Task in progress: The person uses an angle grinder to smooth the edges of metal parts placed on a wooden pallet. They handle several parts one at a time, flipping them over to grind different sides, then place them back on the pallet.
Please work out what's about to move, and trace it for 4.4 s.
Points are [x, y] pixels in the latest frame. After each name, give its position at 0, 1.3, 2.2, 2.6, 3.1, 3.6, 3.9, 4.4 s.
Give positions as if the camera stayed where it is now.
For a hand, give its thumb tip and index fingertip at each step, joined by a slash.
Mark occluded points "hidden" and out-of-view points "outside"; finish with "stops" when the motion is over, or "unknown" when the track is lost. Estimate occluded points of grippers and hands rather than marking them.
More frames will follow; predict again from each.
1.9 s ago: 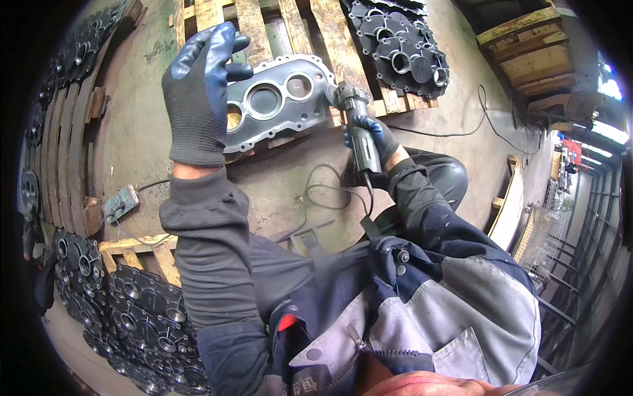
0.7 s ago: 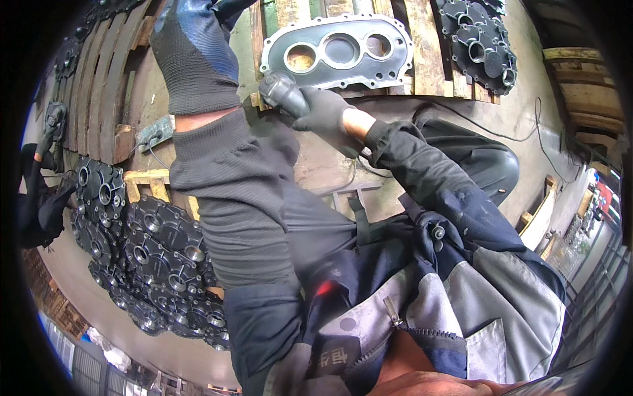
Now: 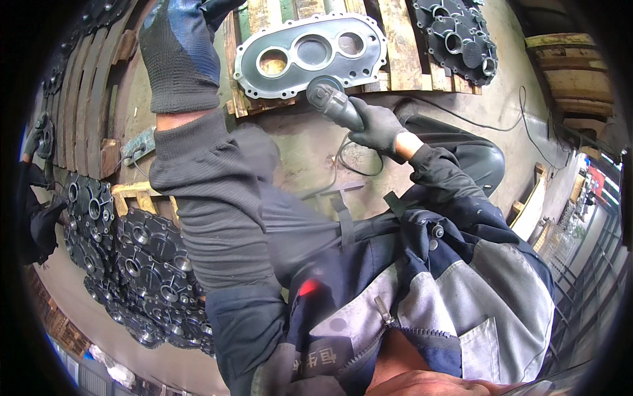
angle grinder: [348, 115] [409, 98] [392, 109] [365, 82] [290, 73] [301, 103] [347, 109] [292, 66]
left hand: outside outside outside outside [126, 9]/outside outside outside outside
right hand: [353, 135]/[349, 100] [405, 83]/[400, 83] [384, 103]/[383, 98] [351, 76]/[351, 72] [269, 67]/[276, 66] [290, 113]/[288, 91] [333, 122]/[332, 100] [289, 84]/[282, 55]

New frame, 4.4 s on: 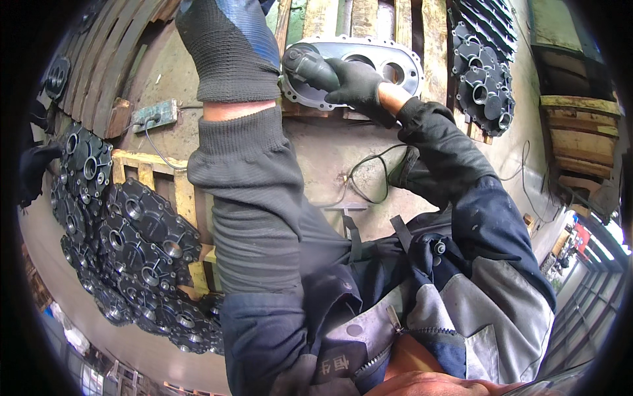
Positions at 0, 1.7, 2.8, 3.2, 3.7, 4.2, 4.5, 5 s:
angle grinder: [334, 81] [419, 148] [328, 118] [354, 140] [383, 132] [338, 99] [358, 113] [378, 99]
right hand: [328, 99]/[325, 68] [412, 138]/[409, 136] [310, 120]/[313, 111] [338, 144]/[343, 128] [371, 129]/[373, 122] [324, 102]/[331, 90] [349, 123]/[351, 97] [366, 100]/[372, 85]

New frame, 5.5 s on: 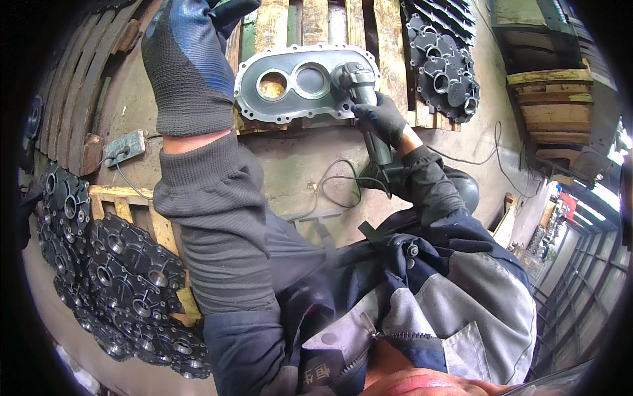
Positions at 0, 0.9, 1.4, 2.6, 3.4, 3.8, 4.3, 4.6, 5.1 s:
angle grinder: [367, 111] [373, 117] [389, 118] [371, 122] [372, 87] [391, 113] [368, 154] [377, 139] [387, 81]
right hand: [353, 107]/[356, 100] [363, 121]/[368, 104] [379, 114]/[380, 108] [357, 128]/[364, 106] [360, 89]/[370, 73] [377, 106]/[381, 102] [359, 149]/[358, 141] [368, 131]/[367, 126] [375, 72]/[373, 75]

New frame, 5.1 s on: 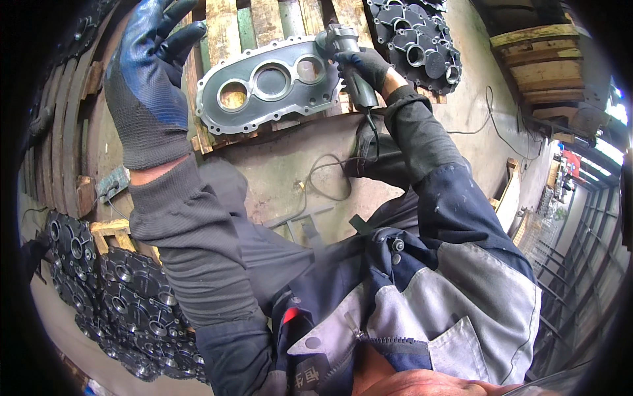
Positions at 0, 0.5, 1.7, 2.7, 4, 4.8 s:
angle grinder: [351, 65] [371, 116] [326, 156] [408, 95] [404, 77] [443, 71]
left hand: [150, 31]/[164, 2] [148, 39]/outside [141, 8]/outside [240, 14]/[251, 8] [339, 65]/[340, 70] [344, 51]/[350, 58]
right hand: [336, 59]/[337, 62] [368, 102]/[360, 105] [319, 162]/[325, 129] [380, 77]/[375, 70] [324, 93]/[331, 56] [372, 106]/[354, 89]

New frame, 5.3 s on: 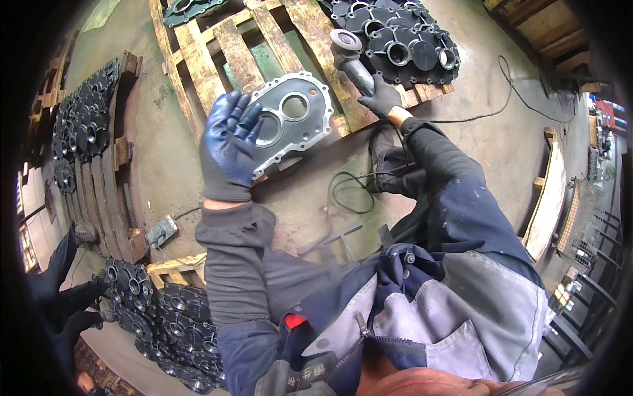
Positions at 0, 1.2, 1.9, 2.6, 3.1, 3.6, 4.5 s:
oval metal cover with three round bores: [271, 127] [268, 129] [245, 132] [237, 120] [238, 118] [260, 113] [234, 109]
left hand: [219, 100]/[237, 94] [155, 127]/[172, 113] [128, 151]/[142, 129] [130, 159]/[137, 143] [130, 160]/[138, 148] [145, 135]/[160, 121] [243, 139]/[258, 125]
right hand: [359, 101]/[373, 82] [315, 131]/[293, 120] [295, 144]/[278, 132] [265, 117]/[273, 107] [265, 108]/[274, 100] [263, 108]/[275, 96] [276, 103]/[281, 91]

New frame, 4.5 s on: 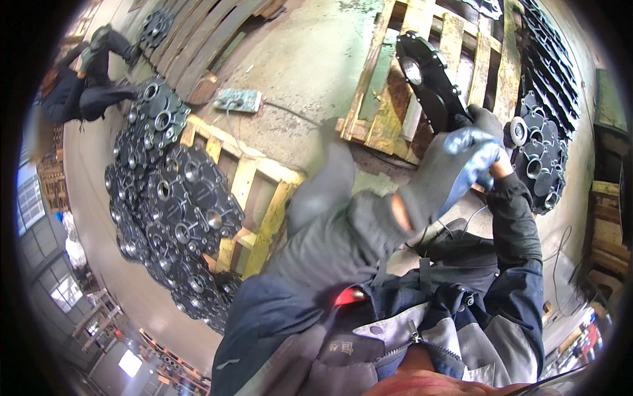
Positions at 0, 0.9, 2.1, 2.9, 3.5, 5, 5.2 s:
oval metal cover with three round bores: [435, 87] [432, 93] [513, 51] hidden outside hidden hidden
left hand: [493, 147]/[501, 148] [291, 148]/[293, 133] [119, 50]/[124, 56] outside outside outside outside
right hand: [463, 118]/[469, 113] [450, 134]/[461, 142] [492, 146]/[498, 170] outside outside [171, 31]/[175, 31] [154, 20]/[159, 19]

